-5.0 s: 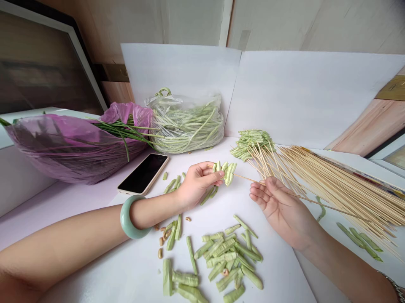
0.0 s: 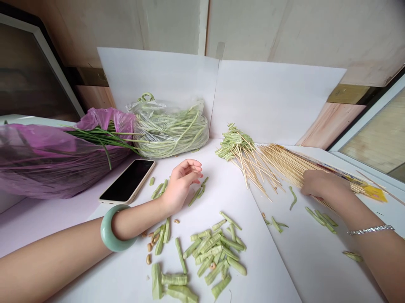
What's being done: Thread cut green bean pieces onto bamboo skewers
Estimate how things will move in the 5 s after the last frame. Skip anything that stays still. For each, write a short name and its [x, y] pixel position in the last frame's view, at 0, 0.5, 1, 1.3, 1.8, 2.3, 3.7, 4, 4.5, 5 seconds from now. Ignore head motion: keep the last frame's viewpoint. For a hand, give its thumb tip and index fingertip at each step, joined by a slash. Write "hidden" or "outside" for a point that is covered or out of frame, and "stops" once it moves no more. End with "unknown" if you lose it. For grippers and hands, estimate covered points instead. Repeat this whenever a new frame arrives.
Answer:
bamboo skewer: hidden [330, 180] [317, 144] [295, 175] [266, 190] [278, 167] [266, 174] [269, 173] [263, 174] [256, 175]
pale green bean piece: hidden hidden hidden hidden [216, 184] [200, 165] [199, 166] [198, 166] [196, 163] [195, 159]
left hand: [201, 174]/[200, 167] [206, 177]/[206, 173] [218, 239]/[201, 231] [210, 264]/[202, 244] [217, 193]/[215, 192] [204, 167]/[204, 168] [203, 168]/[202, 167] [202, 168]/[202, 168] [199, 165]/[200, 164] [197, 160]/[198, 160]
right hand: [298, 179]/[301, 177] [307, 171]/[314, 173] [325, 142]/[326, 144] [304, 160]/[303, 172] [260, 181]/[256, 199] [319, 144]/[297, 170] [324, 159]/[292, 184] [310, 155]/[286, 181] [297, 159]/[277, 183] [284, 163]/[266, 183]

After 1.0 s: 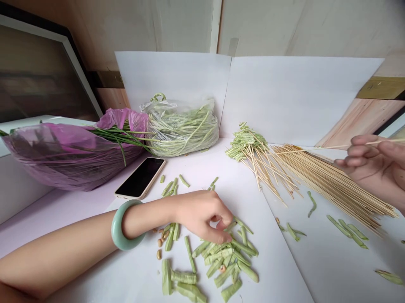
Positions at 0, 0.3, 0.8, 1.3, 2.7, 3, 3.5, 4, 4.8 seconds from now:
bamboo skewer: [345, 146] [318, 179] [283, 194] [297, 170] [284, 177] [286, 176] [280, 177] [271, 177] [266, 177]
pale green bean piece: hidden hidden [228, 185] [211, 164] [210, 165] [209, 165] [206, 163] [205, 158] [205, 161]
left hand: [229, 241]/[212, 231] [220, 266]/[212, 245] [228, 194]/[226, 193] [214, 166]/[214, 168] [214, 168]/[212, 167] [213, 167]/[213, 167] [210, 165]/[211, 163] [207, 159]/[208, 160] [207, 161]/[207, 163]
right hand: [355, 143]/[356, 145] [330, 163]/[327, 176] [277, 184]/[271, 203] [350, 145]/[321, 174] [357, 162]/[314, 189] [338, 157]/[308, 185] [321, 161]/[296, 187] [306, 165]/[283, 186] [295, 165]/[279, 184]

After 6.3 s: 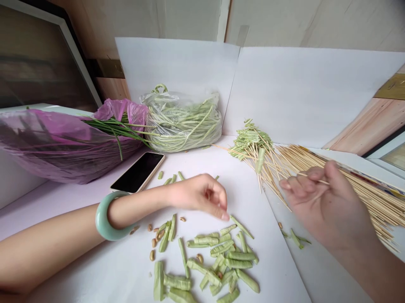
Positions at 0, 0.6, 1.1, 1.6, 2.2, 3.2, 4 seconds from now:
bamboo skewer: [285, 168] [288, 170] [286, 176] [285, 176] [286, 176] [279, 178] [272, 175]
pale green bean piece: [260, 161] [263, 166] [256, 170] [256, 171] [256, 170] [250, 172] [247, 169]
pale green bean piece: [206, 240] [218, 196] [213, 166] [211, 164] [211, 164] [210, 166] [208, 159]
left hand: [229, 224]/[223, 216] [218, 204]/[223, 196] [216, 165]/[217, 162] [215, 164]/[216, 161] [214, 164]/[217, 162] [215, 165]/[217, 163] [212, 160]/[211, 161]
right hand: [324, 159]/[316, 180] [330, 160]/[322, 180] [328, 160]/[318, 188] [333, 155]/[319, 189] [334, 155]/[320, 188] [327, 160]/[305, 189] [313, 164]/[294, 185]

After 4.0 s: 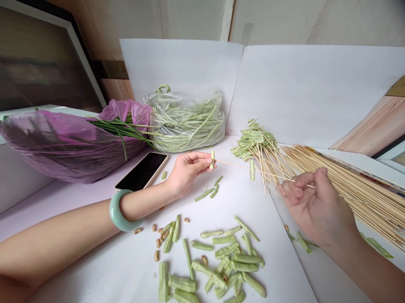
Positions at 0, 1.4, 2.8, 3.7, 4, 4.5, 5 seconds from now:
bamboo skewer: [278, 177] [266, 186] [266, 178] [282, 166] [282, 165] [278, 172] [276, 174]
pale green bean piece: [252, 170] [237, 172] [237, 168] [262, 156] [262, 156] [256, 165] [254, 169]
pale green bean piece: [212, 160] [205, 157] [229, 165] [253, 154] [254, 154] [248, 164] [246, 167]
thin green bean piece: [212, 233] [212, 233] [212, 233] [215, 232] [224, 210] [211, 159] [211, 157]
left hand: [217, 160]/[215, 162] [207, 156]/[208, 159] [229, 180]/[230, 178] [208, 239]/[219, 239] [219, 214]/[225, 214] [216, 159]/[218, 159] [216, 158]/[216, 154]
right hand: [323, 165]/[302, 187] [295, 179]/[275, 192] [300, 174]/[277, 186] [333, 161]/[306, 176] [335, 163]/[306, 176] [329, 166]/[307, 182] [322, 165]/[301, 184]

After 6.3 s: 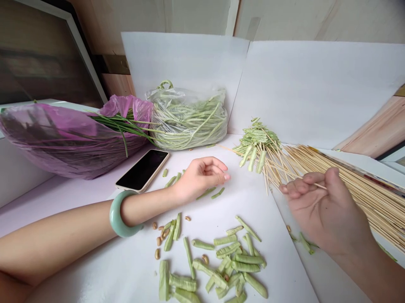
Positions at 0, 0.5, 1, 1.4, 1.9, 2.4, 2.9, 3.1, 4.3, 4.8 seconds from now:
bamboo skewer: [282, 170] [286, 167] [293, 165] [289, 173] [288, 174] [288, 176] [284, 177] [278, 176] [289, 167] [290, 166]
pale green bean piece: [261, 162] [267, 158] [272, 158] [265, 167] [263, 168] [262, 168] [260, 171] [257, 171] [268, 159] [268, 159]
pale green bean piece: [252, 159] [258, 156] [263, 156] [257, 166] [255, 167] [254, 168] [252, 170] [248, 170] [259, 156] [260, 156]
thin green bean piece: [246, 156] [250, 153] [256, 152] [249, 164] [247, 164] [246, 165] [245, 168] [241, 167] [253, 152] [253, 153]
green bean piece: [225, 239] [230, 241] [230, 176] [215, 158] [215, 157] [216, 158] [220, 164] [218, 161] [248, 152] [249, 152]
darker green bean piece: [203, 244] [203, 244] [203, 244] [203, 244] [203, 244] [203, 244] [203, 244] [203, 244] [210, 247] [229, 218]
left hand: [233, 179]/[227, 173] [224, 249]/[224, 253] [227, 185]/[232, 182] [218, 159]/[220, 159] [217, 158]/[221, 159] [219, 160]/[221, 161] [223, 165]/[225, 162] [221, 162]/[221, 156] [208, 263]/[204, 248] [220, 226]/[219, 224]
right hand: [336, 168]/[311, 183] [342, 163]/[318, 180] [353, 162]/[327, 179] [348, 163]/[320, 182] [345, 163]/[317, 184] [347, 165]/[317, 186] [329, 165]/[309, 186] [322, 167]/[304, 187] [344, 162]/[322, 181] [347, 160]/[323, 179]

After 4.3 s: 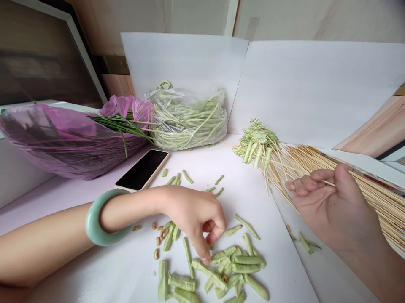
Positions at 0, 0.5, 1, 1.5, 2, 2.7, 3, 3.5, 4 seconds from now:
bamboo skewer: [288, 167] [288, 166] [284, 171] [285, 175] [287, 176] [290, 177] [289, 177] [285, 178] [284, 185]
pale green bean piece: [267, 159] [267, 159] [261, 164] [259, 167] [257, 167] [259, 167] [259, 168] [258, 169] [254, 172]
pale green bean piece: [258, 156] [259, 156] [253, 162] [250, 165] [248, 165] [251, 167] [251, 167] [249, 167] [245, 168]
thin green bean piece: [252, 152] [252, 153] [246, 160] [243, 163] [242, 162] [244, 164] [244, 165] [242, 165] [237, 165]
green bean piece: [247, 151] [248, 152] [242, 160] [239, 163] [238, 161] [239, 163] [239, 165] [238, 164] [233, 164]
darker green bean piece: [209, 247] [228, 218] [213, 153] [214, 154] [213, 154] [213, 155] [215, 156] [214, 155] [211, 153]
left hand: [208, 263]/[203, 248] [219, 226]/[218, 224] [217, 154]/[213, 157] [216, 156]/[214, 158] [216, 155]/[214, 156] [219, 159]/[214, 157] [220, 161]/[216, 159] [218, 159]/[216, 160] [213, 156]/[214, 157]
right hand: [343, 161]/[321, 180] [345, 160]/[322, 179] [340, 164]/[313, 182] [341, 167]/[309, 186] [346, 167]/[311, 188] [354, 169]/[313, 190] [349, 168]/[312, 189] [345, 172]/[310, 192] [350, 183]/[303, 201]

